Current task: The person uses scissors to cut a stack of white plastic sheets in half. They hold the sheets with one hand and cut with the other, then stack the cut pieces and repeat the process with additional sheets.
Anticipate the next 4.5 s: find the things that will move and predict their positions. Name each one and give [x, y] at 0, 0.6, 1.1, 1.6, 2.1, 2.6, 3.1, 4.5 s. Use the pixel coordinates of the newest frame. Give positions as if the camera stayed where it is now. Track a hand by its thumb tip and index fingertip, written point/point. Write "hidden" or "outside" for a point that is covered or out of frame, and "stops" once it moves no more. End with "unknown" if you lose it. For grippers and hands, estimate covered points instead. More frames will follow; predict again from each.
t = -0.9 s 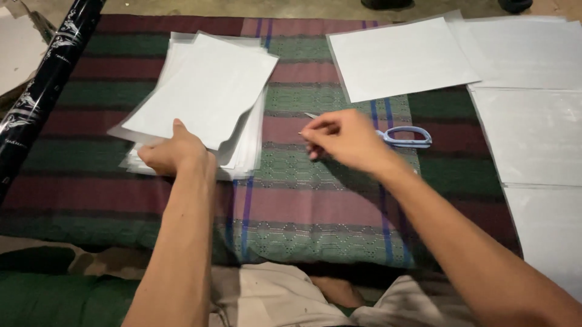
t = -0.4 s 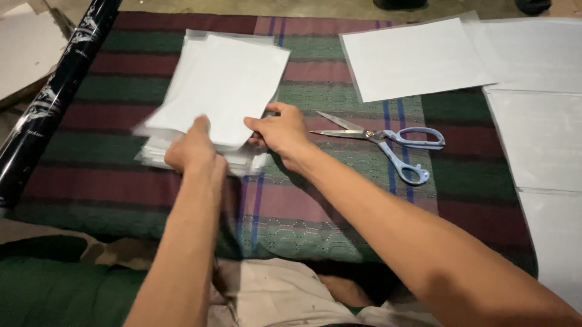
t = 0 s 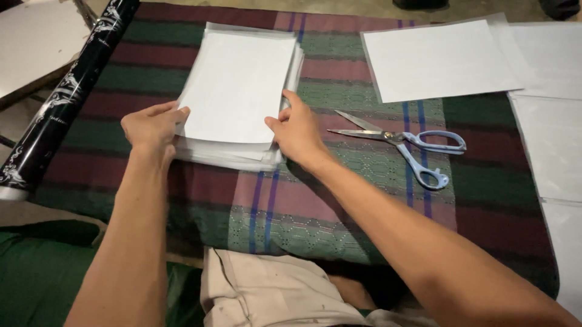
white sheet in clear plastic: [440, 61] [440, 61] [440, 61] [440, 61] [440, 61] [440, 61] [444, 58] [228, 82]
left hand: [188, 110]/[173, 105] [187, 109]/[178, 105] [181, 112]/[178, 107] [182, 112]/[178, 108] [181, 112]/[176, 107] [217, 84]/[210, 71] [341, 69]/[344, 80] [191, 123]/[166, 125]
right hand: [267, 119]/[284, 93] [269, 124]/[284, 89] [271, 124]/[284, 90] [270, 129]/[283, 93] [273, 131]/[282, 96] [360, 92]/[399, 64] [384, 84]/[389, 98] [268, 141]/[271, 107]

